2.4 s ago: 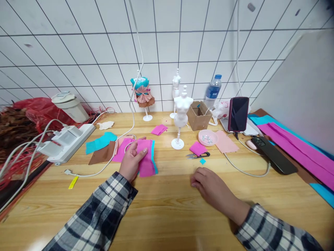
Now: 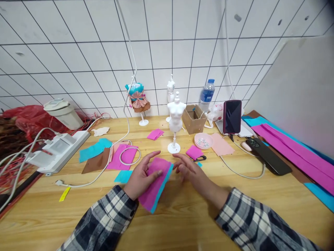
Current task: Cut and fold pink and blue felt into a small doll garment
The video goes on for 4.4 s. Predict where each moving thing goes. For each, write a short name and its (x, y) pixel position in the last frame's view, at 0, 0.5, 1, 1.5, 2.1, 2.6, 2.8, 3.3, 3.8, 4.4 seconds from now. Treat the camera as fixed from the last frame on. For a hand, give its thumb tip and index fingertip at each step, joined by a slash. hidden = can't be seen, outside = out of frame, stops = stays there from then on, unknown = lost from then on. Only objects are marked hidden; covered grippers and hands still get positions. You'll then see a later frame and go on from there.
pink felt strip with blue trim: (158, 183) (174, 171) (169, 168) (166, 166) (167, 165) (171, 163) (172, 164) (175, 167) (176, 168) (166, 174)
left hand: (164, 170)/(159, 153) (139, 154)/(142, 162) (152, 165)/(164, 158) (168, 173)/(166, 167) (165, 172)/(161, 163) (167, 171)/(164, 163) (169, 173)/(166, 164) (176, 185)/(171, 159) (159, 164)/(162, 157) (182, 210)/(177, 186)
right hand: (177, 167)/(174, 156) (184, 161)/(185, 153) (186, 161)/(184, 155) (176, 172)/(175, 161) (183, 163)/(186, 153) (190, 158)/(189, 151) (192, 157)/(190, 149) (189, 171)/(182, 167) (193, 163)/(189, 162) (184, 181)/(178, 184)

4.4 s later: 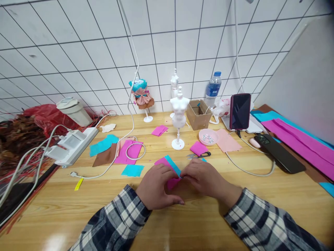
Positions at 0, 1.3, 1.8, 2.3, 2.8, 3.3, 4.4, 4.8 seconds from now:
pink felt strip with blue trim: (170, 169) (174, 174) (178, 177) (173, 168) stops
left hand: (185, 203)/(180, 180) (177, 178)/(176, 176) (171, 194)/(174, 190) (173, 192)/(170, 187) (173, 192)/(173, 189) (173, 185)/(172, 187) (172, 180)/(170, 181) (172, 180)/(170, 180)
right hand: (187, 176)/(181, 178) (188, 163)/(188, 162) (183, 159)/(180, 156) (179, 192)/(179, 190) (181, 189)/(183, 190) (182, 188)/(183, 187) (182, 176)/(181, 173) (186, 193)/(185, 183)

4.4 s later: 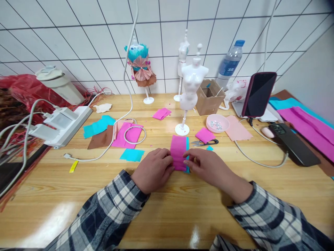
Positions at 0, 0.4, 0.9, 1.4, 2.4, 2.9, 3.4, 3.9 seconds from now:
thin white tape roll: (135, 135) (135, 135) (135, 135) (135, 135) (135, 135) (135, 135) (136, 133) (180, 159)
left hand: (174, 167)/(172, 167) (174, 167)/(172, 167) (173, 167)/(171, 168) (177, 175)/(184, 171) (178, 177)/(185, 170) (137, 148)/(137, 143) (138, 140)/(138, 140) (179, 174)/(177, 164)
right hand: (186, 163)/(184, 160) (189, 180)/(188, 170) (186, 171)/(185, 170) (187, 173)/(186, 172) (192, 171)/(191, 174) (223, 132)/(220, 133) (211, 139)/(209, 141) (182, 168)/(180, 155)

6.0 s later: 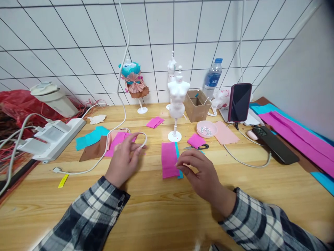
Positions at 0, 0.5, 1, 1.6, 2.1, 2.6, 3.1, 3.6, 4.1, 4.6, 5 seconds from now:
left hand: (142, 148)/(139, 137) (172, 166)/(172, 165) (170, 165)/(171, 169) (171, 171)/(176, 170) (172, 173)/(175, 175) (170, 171)/(172, 173) (171, 171)/(173, 174) (173, 174)/(176, 176) (173, 177)/(180, 180) (166, 168)/(173, 170) (166, 169)/(172, 169)
right hand: (180, 166)/(179, 168) (178, 165)/(178, 168) (180, 163)/(179, 155) (178, 170)/(174, 168) (177, 170)/(176, 175) (175, 170)/(172, 171) (175, 172)/(172, 171) (178, 173)/(178, 174) (190, 157)/(194, 157) (205, 102)/(202, 99) (209, 96)/(205, 90)

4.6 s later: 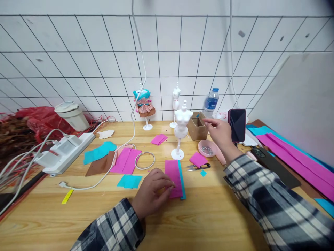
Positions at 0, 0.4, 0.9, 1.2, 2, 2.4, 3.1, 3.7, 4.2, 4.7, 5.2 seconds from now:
left hand: (171, 187)/(178, 189) (171, 188)/(177, 188) (173, 198)/(182, 198) (175, 198)/(181, 199) (178, 196)/(186, 193) (181, 201)/(190, 202) (179, 195)/(180, 195) (179, 195)/(180, 194) (177, 210)/(181, 202) (181, 222)/(183, 202) (179, 215)/(183, 201)
right hand: (206, 124)/(203, 121) (209, 118)/(205, 113) (182, 194)/(179, 187) (181, 195)/(179, 195) (186, 189)/(183, 188) (190, 195)/(186, 196) (190, 199)/(184, 201) (187, 198)/(182, 200) (190, 207)/(184, 204) (200, 205)/(184, 204) (199, 201)/(183, 198)

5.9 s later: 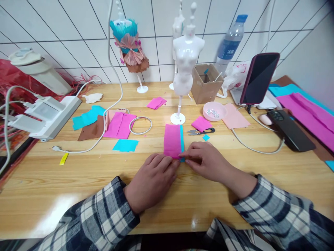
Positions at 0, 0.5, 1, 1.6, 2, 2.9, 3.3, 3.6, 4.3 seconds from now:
left hand: (175, 175)/(180, 162) (172, 173)/(177, 163) (175, 176)/(179, 163) (170, 162)/(173, 162) (169, 161)/(168, 160) (162, 159)/(164, 159) (164, 164)/(167, 165) stops
right hand: (189, 160)/(179, 157) (189, 161)/(181, 163) (192, 161)/(180, 163) (179, 163)/(177, 159) (179, 156)/(179, 157) (181, 156)/(182, 158) (181, 156)/(183, 157) (189, 155)/(187, 152) (186, 153)/(187, 152)

